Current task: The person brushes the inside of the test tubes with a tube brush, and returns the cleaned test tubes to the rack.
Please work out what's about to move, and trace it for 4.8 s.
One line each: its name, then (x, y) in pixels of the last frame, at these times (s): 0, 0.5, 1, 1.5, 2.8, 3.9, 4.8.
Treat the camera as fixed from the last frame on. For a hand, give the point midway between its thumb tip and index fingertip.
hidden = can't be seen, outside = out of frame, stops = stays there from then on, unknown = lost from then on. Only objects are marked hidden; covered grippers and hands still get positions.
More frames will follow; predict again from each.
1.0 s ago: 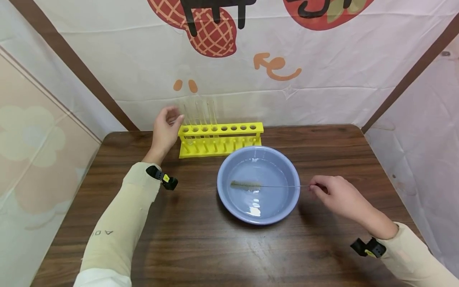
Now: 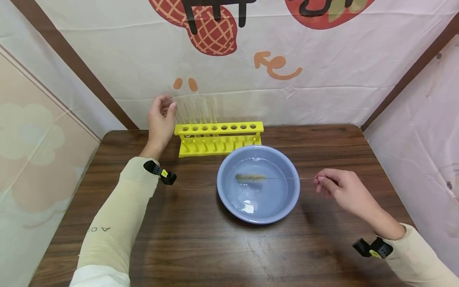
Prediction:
glass test tube: (176, 116) (162, 107) (163, 106) (182, 139) (197, 157) (212, 160) (219, 160)
wire-handled tube brush: (276, 178) (279, 170) (282, 168) (286, 168) (286, 163) (273, 162) (261, 163)
left hand: (164, 100) (152, 88) (159, 93) (190, 129) (212, 157) (226, 162) (234, 163)
right hand: (307, 181) (314, 175) (319, 173) (324, 173) (324, 171) (309, 165) (294, 166)

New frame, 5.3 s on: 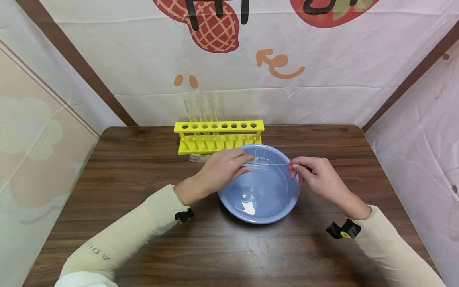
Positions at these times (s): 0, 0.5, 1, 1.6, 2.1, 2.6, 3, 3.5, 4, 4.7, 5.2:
glass test tube: (229, 161) (232, 160) (234, 160) (235, 159) (231, 160) (223, 161) (219, 161) (214, 161) (212, 162) stops
wire-handled tube brush: (249, 163) (243, 162) (247, 162) (248, 162) (253, 163) (263, 164) (273, 166) (280, 167) (284, 169) (288, 170) (290, 170)
left hand: (244, 164) (248, 163) (249, 165) (247, 164) (243, 164) (235, 165) (232, 165) (227, 165) (222, 168) (219, 168) (218, 168)
right hand: (282, 168) (275, 171) (286, 173) (292, 174) (292, 174) (306, 174) (316, 176) (324, 177) (322, 175) (332, 172) (335, 172)

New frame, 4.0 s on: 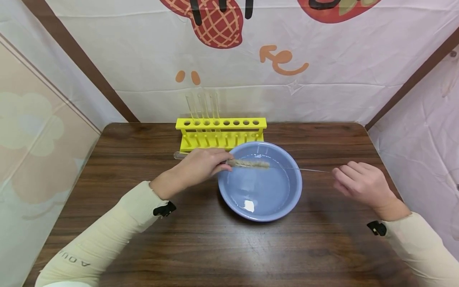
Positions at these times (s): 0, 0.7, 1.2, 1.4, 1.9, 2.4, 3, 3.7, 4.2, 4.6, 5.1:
glass test tube: (214, 159) (212, 161) (211, 161) (211, 161) (210, 160) (209, 159) (214, 159) (228, 163) stops
wire-handled tube brush: (287, 167) (291, 168) (293, 168) (294, 168) (295, 167) (294, 167) (282, 165) (252, 166) (241, 162) stops
left hand: (224, 165) (221, 165) (220, 166) (220, 166) (219, 164) (218, 163) (224, 164) (238, 167) stops
right hand: (325, 173) (336, 171) (339, 170) (339, 170) (342, 163) (341, 167) (325, 167) (291, 167) (277, 167) (280, 173) (278, 172)

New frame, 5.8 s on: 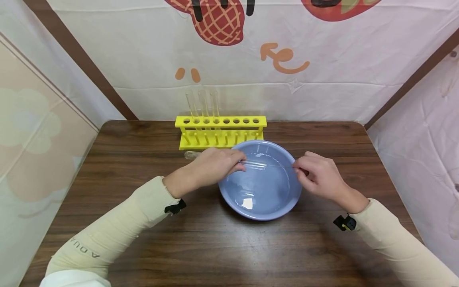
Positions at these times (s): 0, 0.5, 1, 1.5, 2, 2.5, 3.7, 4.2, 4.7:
glass test tube: (225, 161) (220, 160) (216, 159) (212, 159) (210, 159) (208, 161) (212, 158) (214, 158) (226, 161)
wire-handled tube brush: (245, 163) (261, 163) (272, 165) (282, 164) (287, 165) (290, 166) (281, 162) (266, 161) (246, 163)
left hand: (236, 166) (231, 164) (227, 164) (221, 164) (220, 164) (217, 165) (221, 164) (224, 164) (236, 165)
right hand: (287, 169) (302, 170) (313, 171) (322, 170) (328, 169) (334, 165) (324, 164) (307, 162) (284, 164)

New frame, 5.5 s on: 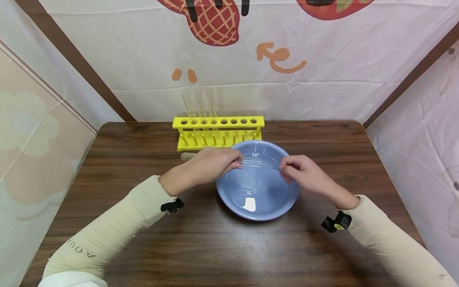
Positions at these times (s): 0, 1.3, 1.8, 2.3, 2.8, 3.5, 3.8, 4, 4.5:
glass test tube: (222, 159) (217, 160) (213, 158) (210, 159) (207, 161) stops
wire-handled tube brush: (235, 161) (253, 163) (262, 161) (272, 163) (279, 163) (286, 164) (287, 164) stops
left hand: (232, 164) (226, 166) (222, 165) (219, 166) (215, 166) stops
right hand: (272, 173) (293, 170) (302, 167) (313, 167) (318, 167) (328, 165) (331, 164) (331, 165) (335, 163)

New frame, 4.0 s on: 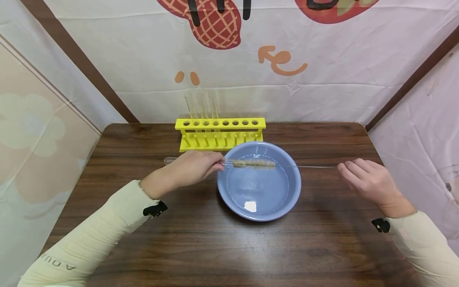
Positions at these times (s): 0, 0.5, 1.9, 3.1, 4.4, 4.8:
glass test tube: (205, 162) (206, 162) (218, 160) (222, 159) (211, 161) (207, 161)
wire-handled tube brush: (289, 166) (292, 166) (244, 163) (236, 161) (263, 163) (271, 162)
left hand: (214, 168) (216, 166) (228, 165) (231, 165) (218, 167) (215, 166)
right hand: (332, 166) (336, 165) (282, 166) (274, 170) (302, 167) (311, 165)

